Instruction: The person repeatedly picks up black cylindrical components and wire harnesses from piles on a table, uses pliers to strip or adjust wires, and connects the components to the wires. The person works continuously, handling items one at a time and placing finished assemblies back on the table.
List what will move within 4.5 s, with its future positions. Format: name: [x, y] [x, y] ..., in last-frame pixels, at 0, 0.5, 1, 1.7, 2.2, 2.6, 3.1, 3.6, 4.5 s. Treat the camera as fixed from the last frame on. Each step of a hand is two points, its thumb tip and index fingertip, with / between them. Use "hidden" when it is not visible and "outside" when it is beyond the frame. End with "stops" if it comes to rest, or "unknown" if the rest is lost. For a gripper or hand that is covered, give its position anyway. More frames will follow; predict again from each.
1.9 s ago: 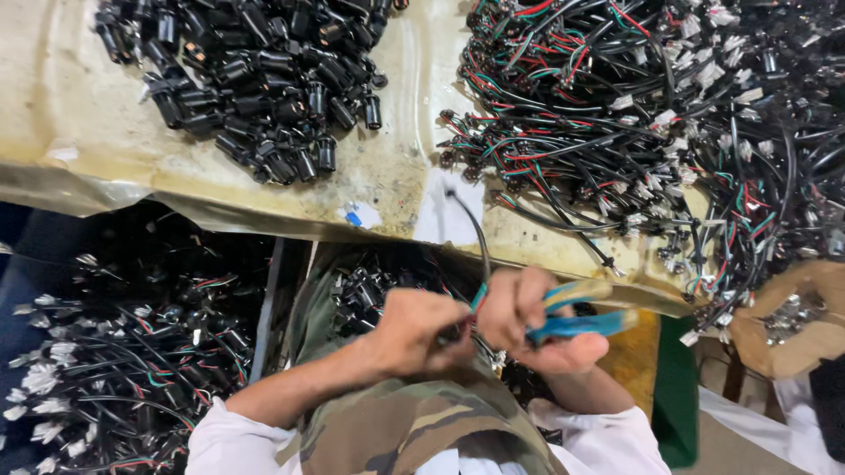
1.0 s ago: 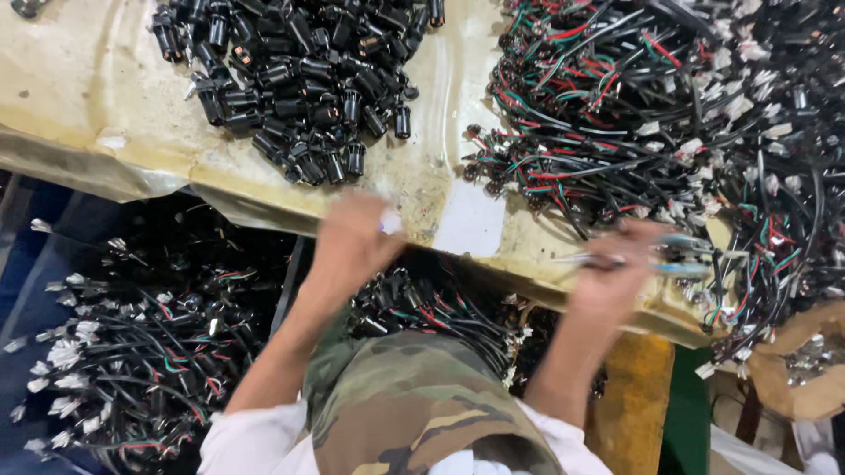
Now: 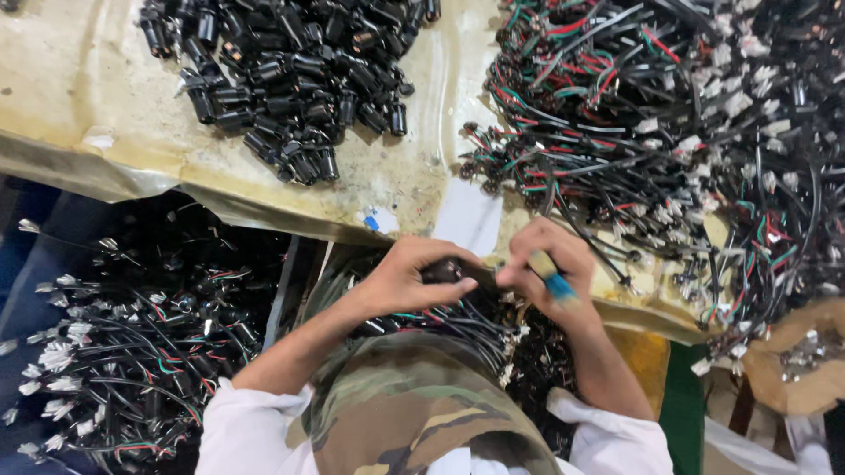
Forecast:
blue-handled pliers: [554, 281] [520, 304] [562, 310] [548, 197] [466, 229] [778, 218] [504, 263] [569, 317] [459, 212]
black cylindrical component: [444, 272] [454, 301] [473, 320] hidden hidden hidden hidden hidden hidden
wire harness: [549, 201] [498, 234] [506, 248] hidden hidden hidden hidden hidden hidden
black cylindrical component: hidden hidden hidden hidden [414, 166] [449, 236] [448, 273] [468, 340] hidden
wire harness: hidden hidden hidden hidden [533, 197] [697, 206] [502, 204] [503, 252] hidden
left hand: [463, 289]/[469, 269] [470, 314]/[472, 288] [489, 342]/[480, 322] [412, 139]/[379, 128] [429, 183]/[417, 151] [464, 255]/[468, 239] [467, 296]/[466, 272] [490, 355]/[481, 340] [345, 86]/[366, 58]
right hand: [489, 268]/[499, 258] [478, 295]/[499, 292] [568, 323]/[530, 319] [517, 185]/[518, 184] [457, 239]/[473, 226] [680, 194]/[687, 198] [466, 270]/[489, 262] [571, 329]/[531, 334] [462, 209]/[462, 197]

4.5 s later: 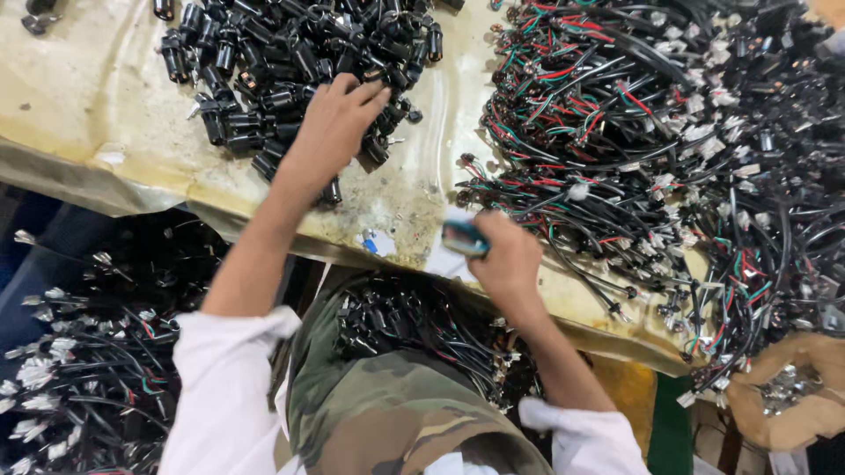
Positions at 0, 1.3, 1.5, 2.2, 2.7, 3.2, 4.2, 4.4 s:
blue-handled pliers: [465, 239] [535, 329] [514, 323] [557, 332] [571, 335] [675, 168] [469, 256] [582, 327]
black cylindrical component: hidden [461, 324] [459, 346] [456, 337] [480, 349] hidden hidden hidden
wire harness: [528, 206] [551, 198] [474, 262] [488, 265] [491, 275] [443, 336] hidden hidden
black cylindrical component: hidden hidden hidden hidden hidden hidden [451, 277] [453, 304]
left hand: [364, 116]/[385, 93] [471, 346]/[484, 318] [476, 370]/[469, 345] [473, 339]/[468, 329] [485, 373]/[482, 341] [395, 327]/[419, 307] [469, 294]/[465, 271] [469, 327]/[467, 309]
right hand: [467, 236]/[468, 225] [498, 332]/[515, 311] [481, 351]/[490, 326] [574, 301]/[532, 306] [571, 348]/[541, 337] [632, 152]/[645, 156] [467, 264]/[473, 244] [508, 307]/[521, 297]

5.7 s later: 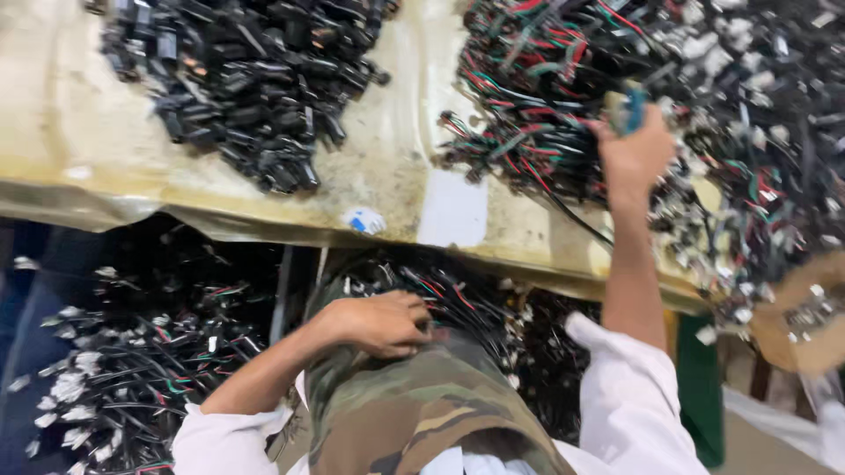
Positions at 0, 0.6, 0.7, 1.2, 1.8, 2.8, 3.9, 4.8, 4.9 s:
blue-handled pliers: [629, 111] [478, 213] [458, 234] [496, 230] [586, 307] [645, 71] [580, 188] [559, 207] [560, 214]
black cylindrical component: hidden [374, 85] [390, 108] [435, 250] [454, 309] hidden hidden hidden hidden
wire harness: hidden [506, 144] [516, 157] [515, 166] [476, 238] [468, 341] hidden hidden hidden
wire harness: hidden hidden hidden hidden hidden [596, 173] [528, 191] [524, 195] [527, 201]
wire harness: hidden hidden hidden hidden hidden hidden [499, 203] [484, 212] [487, 220]
left hand: [410, 356]/[448, 334] [372, 101]/[376, 78] [395, 124]/[394, 95] [456, 269]/[460, 248] [477, 311]/[476, 295] [423, 358]/[445, 330] [517, 181]/[519, 169] [525, 172]/[523, 165] [525, 175]/[527, 165]
right hand: [599, 119]/[634, 116] [482, 223]/[484, 205] [457, 248]/[453, 225] [471, 245]/[481, 235] [584, 270]/[549, 296] [612, 82]/[631, 64] [529, 185]/[557, 178] [535, 196]/[537, 191] [539, 200]/[536, 195]

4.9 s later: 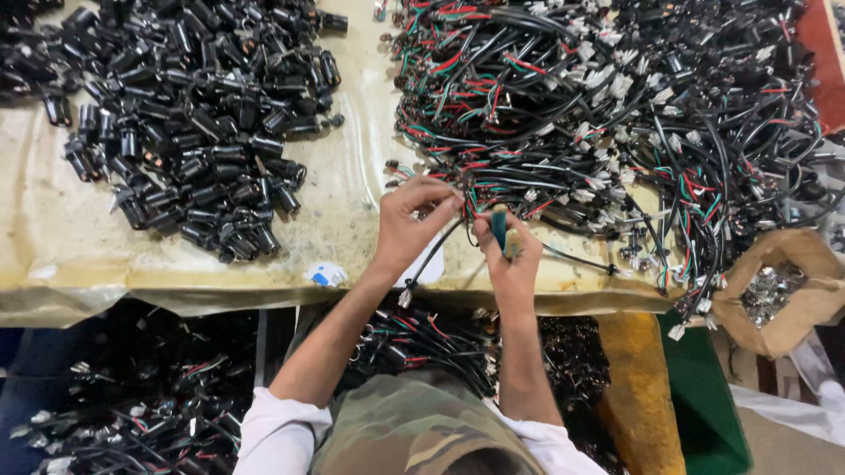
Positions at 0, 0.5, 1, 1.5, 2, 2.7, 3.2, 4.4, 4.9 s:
blue-handled pliers: [503, 231] [495, 230] [492, 247] [684, 118] [407, 258] [382, 241] [389, 255] [419, 276] [550, 349]
wire harness: [469, 224] [467, 222] [458, 234] [561, 187] [451, 186] [445, 170] [424, 172] [407, 227] [442, 300]
wire harness: [436, 248] [425, 253] [434, 245] [438, 75] hidden hidden hidden hidden hidden
black cylindrical component: hidden hidden hidden hidden hidden [357, 157] [352, 217] [383, 302] [438, 386]
black cylindrical component: hidden hidden hidden hidden hidden [340, 195] hidden [304, 208] [304, 208]
black cylindrical component: hidden hidden hidden hidden hidden [315, 199] [279, 207] stops
left hand: [460, 200]/[460, 191] [448, 198]/[446, 189] [481, 179]/[479, 182] [440, 121]/[435, 105] [334, 112]/[335, 83] [343, 177]/[365, 153] [384, 240]/[365, 213] [401, 313]/[399, 292] [449, 406]/[446, 371]
right hand: [481, 221]/[479, 216] [477, 221]/[480, 219] [471, 243]/[467, 229] [682, 134]/[650, 133] [411, 263]/[409, 236] [391, 258]/[391, 232] [395, 276]/[395, 248] [392, 283]/[406, 275] [586, 381]/[513, 377]

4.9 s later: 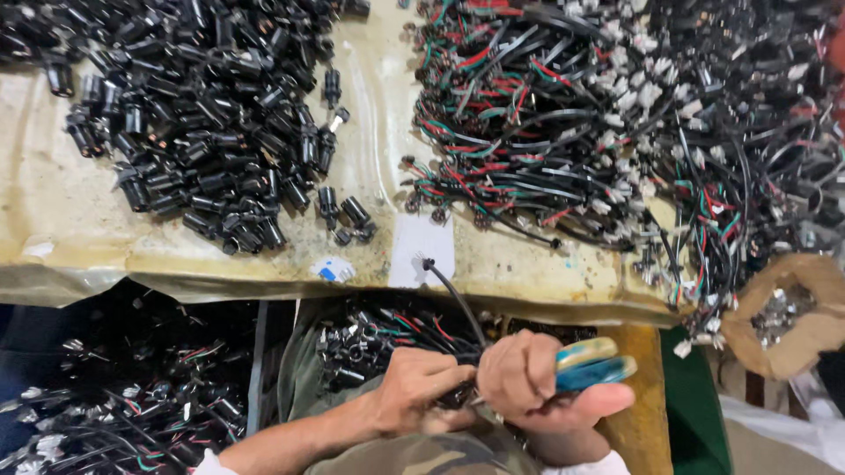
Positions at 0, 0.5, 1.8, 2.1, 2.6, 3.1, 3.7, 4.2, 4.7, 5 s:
blue-handled pliers: [578, 368] [553, 316] [430, 255] [462, 316] [534, 344] [524, 234] [422, 270] [437, 258] [436, 268] [460, 255]
wire harness: [466, 310] [451, 296] hidden hidden hidden hidden hidden hidden hidden hidden
black cylindrical component: [456, 395] [432, 356] hidden hidden hidden hidden hidden hidden hidden hidden
black cylindrical component: [355, 212] [355, 212] [370, 266] [396, 329] [430, 369] [340, 386] hidden hidden hidden hidden
wire harness: hidden hidden [471, 182] [447, 239] [455, 275] [408, 400] hidden hidden hidden hidden
black cylindrical component: [327, 203] [327, 203] [327, 203] [327, 203] [327, 203] [327, 203] [328, 219] [368, 280] [370, 280] [377, 285]
wire harness: hidden hidden hidden hidden hidden hidden [486, 231] [495, 229] [494, 225] [509, 229]
left hand: [466, 415]/[464, 380] [443, 373]/[448, 353] [398, 277]/[414, 245] [429, 350]/[431, 331] [454, 383]/[452, 363] [381, 410]/[409, 402] [346, 226]/[331, 206] [407, 275]/[378, 252] [380, 292]/[407, 274] [389, 258]/[408, 268]
right hand: [617, 404]/[537, 393] [541, 305]/[520, 318] [427, 268]/[428, 241] [441, 326]/[438, 313] [572, 380]/[517, 358] [475, 236]/[491, 234] [410, 276]/[424, 261] [429, 262]/[436, 245] [442, 279]/[440, 254] [446, 267]/[450, 250]

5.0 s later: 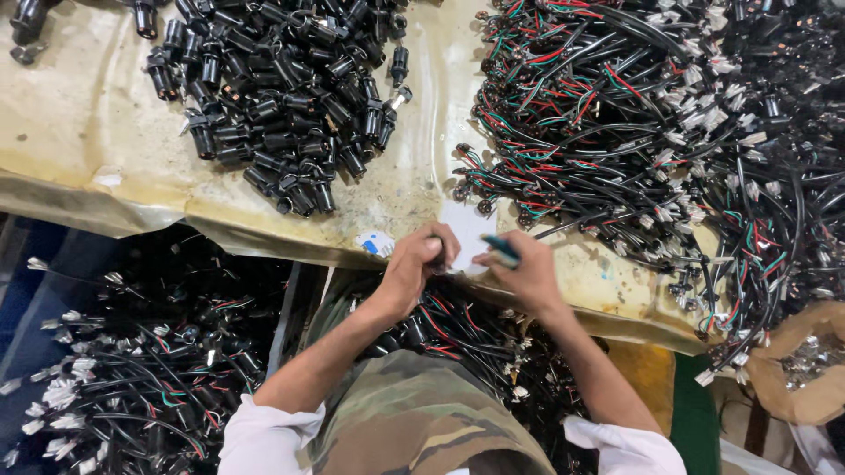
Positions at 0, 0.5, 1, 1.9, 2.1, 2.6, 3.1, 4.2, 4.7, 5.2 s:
blue-handled pliers: [500, 248] [498, 301] [577, 331] [613, 167] [557, 224] [517, 225] [488, 226] [584, 276] [498, 204] [598, 183]
black cylindrical component: [436, 257] [456, 321] [476, 355] hidden hidden hidden hidden hidden hidden hidden
wire harness: [554, 230] [468, 234] [524, 268] hidden hidden hidden hidden hidden hidden hidden
black cylindrical component: hidden hidden hidden hidden [381, 118] [467, 236] [465, 244] [466, 340] hidden hidden
wire harness: hidden hidden hidden hidden [463, 233] [535, 187] [544, 188] [507, 261] hidden hidden
black cylindrical component: hidden hidden hidden hidden hidden [383, 129] [383, 129] [383, 129] [383, 129] [412, 158]
left hand: [439, 237]/[453, 251] [468, 345]/[471, 331] [486, 379]/[481, 355] [399, 155]/[377, 125] [391, 122]/[376, 104] [475, 253]/[486, 228] [467, 257]/[479, 249] [471, 369]/[479, 346] [405, 202]/[400, 166] [418, 174]/[410, 146]
right hand: [484, 257]/[491, 242] [464, 319]/[465, 299] [623, 361]/[547, 355] [647, 141]/[628, 138] [510, 224]/[514, 212] [470, 243]/[465, 220] [478, 237]/[486, 220] [597, 288]/[557, 304] [469, 207]/[476, 201] [567, 170]/[569, 171]

